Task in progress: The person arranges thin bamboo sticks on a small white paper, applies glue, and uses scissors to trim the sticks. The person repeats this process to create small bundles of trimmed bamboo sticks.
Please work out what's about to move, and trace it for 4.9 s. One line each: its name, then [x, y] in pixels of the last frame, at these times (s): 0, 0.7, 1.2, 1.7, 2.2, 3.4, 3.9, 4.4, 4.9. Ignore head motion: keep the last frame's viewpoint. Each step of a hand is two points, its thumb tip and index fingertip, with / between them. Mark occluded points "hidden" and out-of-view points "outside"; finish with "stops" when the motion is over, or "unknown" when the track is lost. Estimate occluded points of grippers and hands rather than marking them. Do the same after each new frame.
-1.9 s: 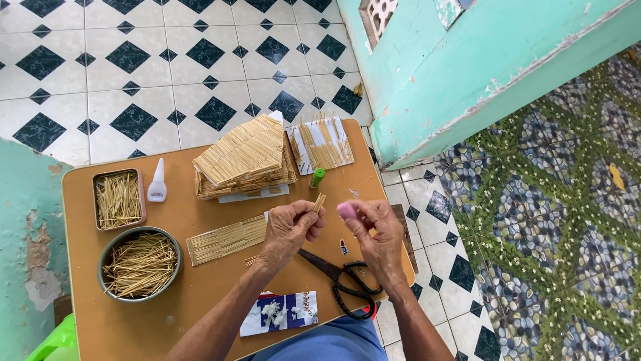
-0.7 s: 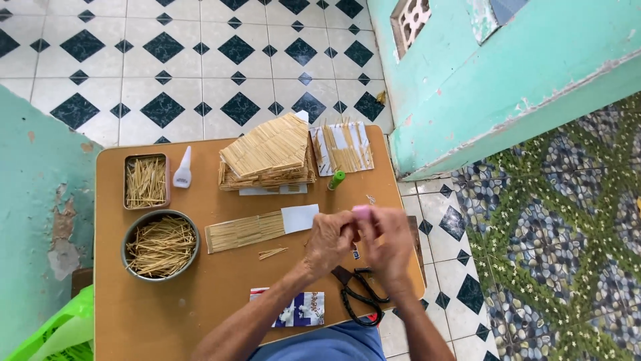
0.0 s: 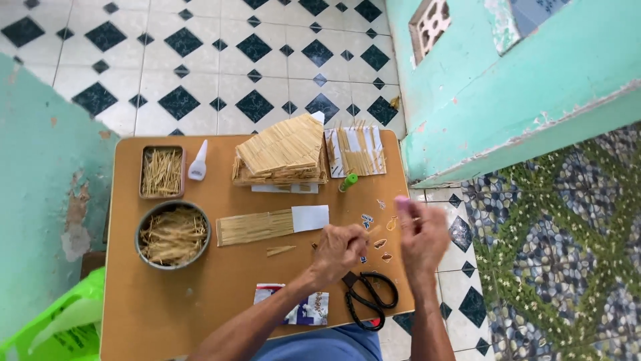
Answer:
small pink block: [403, 205] hidden hidden [365, 246] stops
small bundle of thin bamboo sticks: [371, 233] hidden hidden [348, 238] [350, 232] [360, 224] hidden hidden hidden
left hand: [364, 237]/[367, 248] [329, 234]/[334, 237] [337, 232]/[343, 234] [346, 235]/[351, 242] [355, 236]/[354, 234] [368, 226]/[367, 231] [364, 224]/[365, 228] [347, 224]/[360, 215] [348, 212]/[356, 210]
right hand: [398, 206]/[403, 205] [327, 222]/[328, 216] [332, 222]/[334, 224] [342, 223]/[349, 226] [347, 223]/[351, 225] [358, 217]/[364, 203] [354, 221]/[356, 212] [355, 215]/[356, 211] [356, 212]/[356, 208]

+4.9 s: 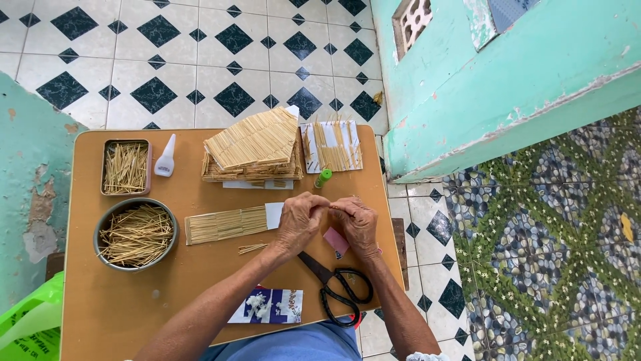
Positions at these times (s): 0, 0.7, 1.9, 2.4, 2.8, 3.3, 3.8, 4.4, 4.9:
black scissors: [335, 282] [335, 282] [335, 282] [335, 282] [335, 282] [335, 282] [332, 283] [347, 292] [389, 267]
small bundle of thin bamboo sticks: hidden hidden [323, 225] [321, 226] [323, 225] [326, 224] [327, 222] [326, 227] [335, 241]
left hand: [321, 209]/[329, 206] [338, 208]/[336, 209] [315, 230]/[324, 230] [325, 229]/[323, 232] [323, 227]/[323, 220] [332, 230]/[331, 232] [327, 235]/[331, 233] [324, 241]/[332, 237] [336, 253]/[342, 253]
right hand: [329, 208]/[329, 205] [332, 209]/[332, 206] [322, 217]/[324, 212] [317, 222]/[321, 215] [313, 218]/[317, 216] [323, 222]/[324, 217] [340, 305]/[346, 276] [353, 311]/[344, 288] [390, 298]/[382, 263]

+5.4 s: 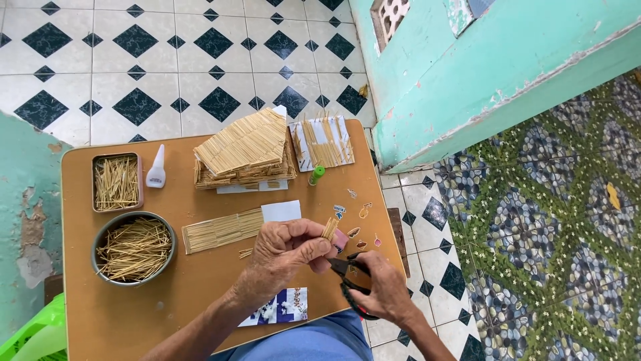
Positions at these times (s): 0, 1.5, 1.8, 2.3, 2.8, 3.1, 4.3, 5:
black scissors: [348, 275] [372, 250] [373, 252] [373, 253] [379, 257] [383, 252] [382, 232] [390, 227]
small bundle of thin bamboo sticks: [330, 230] [333, 238] [333, 239] [333, 239] [337, 240] [340, 236] [349, 202] [353, 208]
left hand: [330, 246]/[339, 238] [333, 253]/[341, 243] [334, 253]/[342, 245] [333, 255]/[335, 245] [334, 252]/[338, 243] [341, 246]/[346, 237] [346, 212]/[353, 203] [350, 215]/[355, 211]
right hand: [350, 287]/[358, 261] [382, 286]/[366, 248] [382, 287]/[366, 249] [376, 294]/[370, 249] [377, 290]/[374, 256] [383, 284]/[374, 254] [367, 241]/[378, 229] [378, 236]/[385, 237]

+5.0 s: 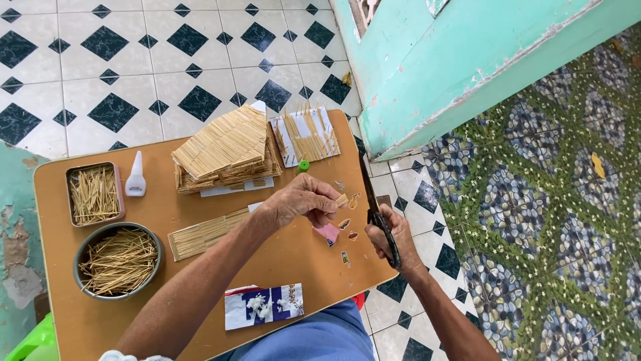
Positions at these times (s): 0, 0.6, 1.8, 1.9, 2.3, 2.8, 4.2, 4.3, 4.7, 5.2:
black scissors: [378, 218] [328, 269] [314, 279] stops
small bundle of thin bamboo sticks: [340, 202] [280, 202] [260, 209] [257, 209] [249, 210] [238, 217] [216, 251] [216, 251] [210, 247] [207, 248]
left hand: [337, 209]/[343, 204] [279, 210]/[286, 202] [266, 214]/[269, 211] [263, 213]/[266, 209] [254, 214]/[259, 210] [246, 223]/[247, 220] [211, 248]/[215, 247] [211, 248]/[215, 246] [205, 247]/[208, 245] [200, 248]/[203, 245]
right hand: [367, 227]/[375, 228] [342, 284]/[343, 257] [256, 207]/[261, 207] [253, 205]/[259, 206] [250, 205]/[253, 206] [234, 214]/[240, 213] [247, 252]/[245, 255] [247, 253]/[245, 255] [231, 249]/[238, 248] [229, 248]/[233, 251]

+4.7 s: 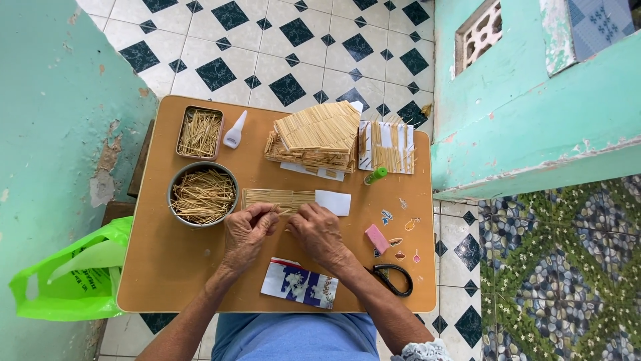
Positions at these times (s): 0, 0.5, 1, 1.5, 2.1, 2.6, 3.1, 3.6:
small bundle of thin bamboo sticks: [280, 213] [277, 212] [278, 213] [273, 216] [284, 203] [298, 200] [304, 203] [306, 204]
left hand: [277, 211]/[279, 210] [273, 210]/[275, 209] [278, 214]/[281, 212] [270, 223]/[271, 214] [284, 209]/[285, 200] [301, 204]/[301, 200] [306, 210]/[308, 205] [306, 210]/[309, 206]
right hand: [290, 222]/[296, 224] [289, 221]/[292, 225] [292, 225]/[292, 225] [287, 220]/[294, 226] [315, 204]/[310, 193] [303, 201]/[313, 183] [313, 205]/[315, 201] [324, 205]/[322, 204]

